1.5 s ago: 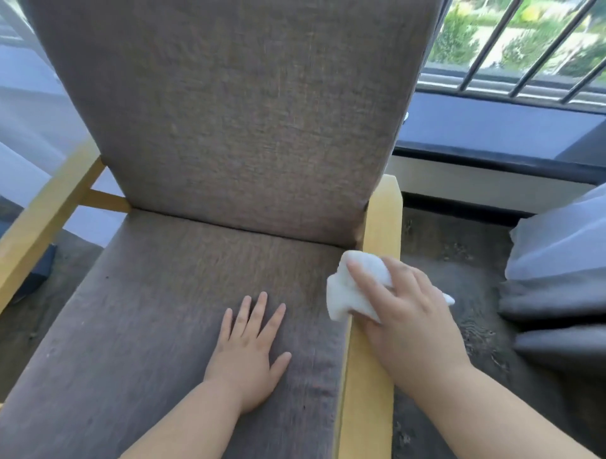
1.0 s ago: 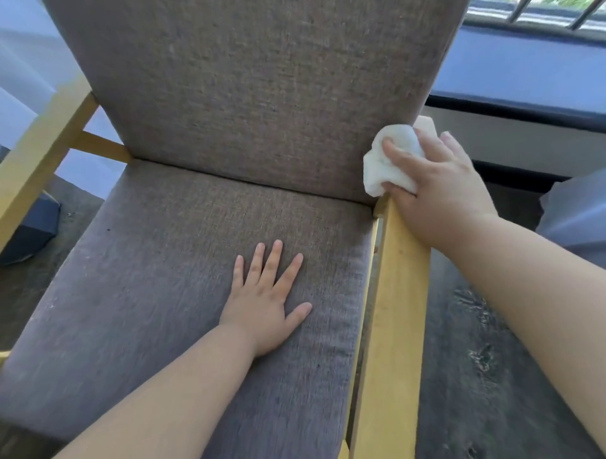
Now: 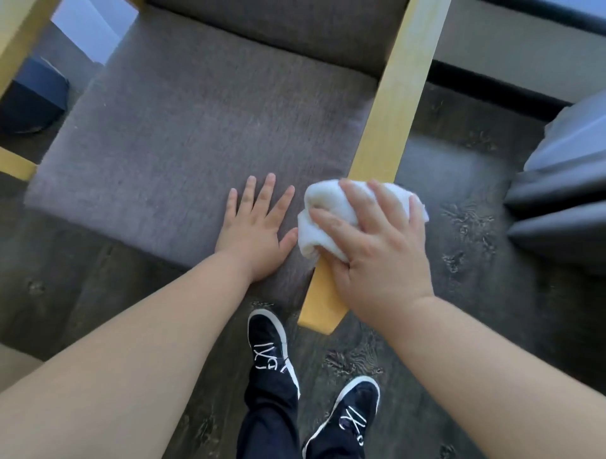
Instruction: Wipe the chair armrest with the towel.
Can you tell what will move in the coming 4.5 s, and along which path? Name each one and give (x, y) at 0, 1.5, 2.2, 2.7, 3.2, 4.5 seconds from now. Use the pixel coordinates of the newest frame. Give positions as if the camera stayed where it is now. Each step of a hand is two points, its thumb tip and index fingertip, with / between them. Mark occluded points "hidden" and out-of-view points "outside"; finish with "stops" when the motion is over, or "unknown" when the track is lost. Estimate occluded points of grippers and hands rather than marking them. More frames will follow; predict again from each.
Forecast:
white towel: (341, 214) outside outside outside outside outside
left hand: (295, 227)/(287, 184) (84, 202)/(47, 147) (88, 183)/(75, 153) (108, 196)/(85, 160) (105, 196)/(82, 160) (80, 162)/(65, 143)
right hand: (327, 245)/(319, 215) outside outside outside outside outside

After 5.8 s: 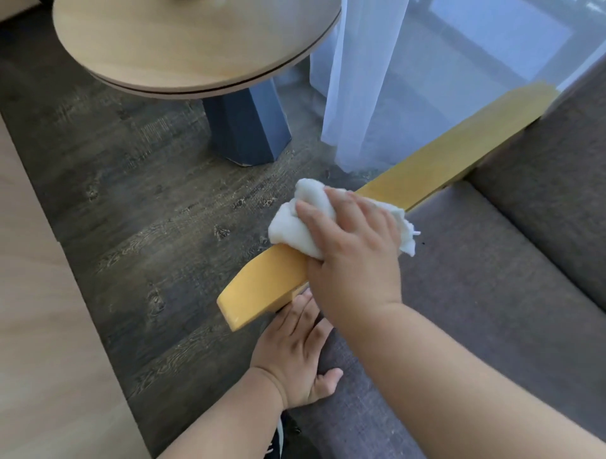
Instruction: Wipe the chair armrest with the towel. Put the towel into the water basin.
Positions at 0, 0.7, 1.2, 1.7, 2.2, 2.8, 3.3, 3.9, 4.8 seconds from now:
white towel: (327, 220) (147, 324) hidden hidden hidden hidden hidden hidden hidden
right hand: (317, 252)/(303, 213) (185, 324)/(145, 298) unknown

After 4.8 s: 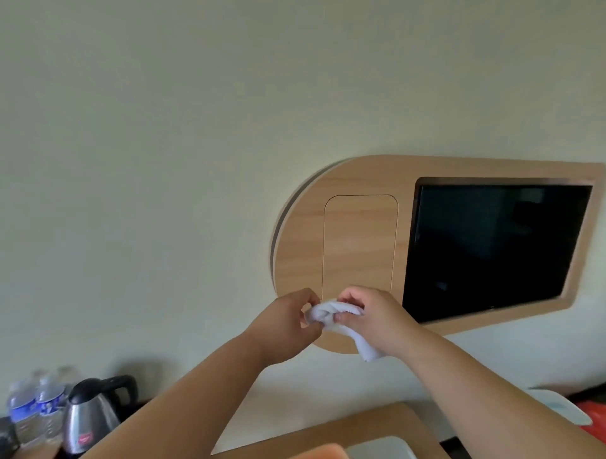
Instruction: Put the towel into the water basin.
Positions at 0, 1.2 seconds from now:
white towel: (337, 318) (318, 366)
left hand: (322, 321)/(320, 312) (311, 374)/(306, 363)
right hand: (336, 314)/(339, 312) (316, 367)/(319, 363)

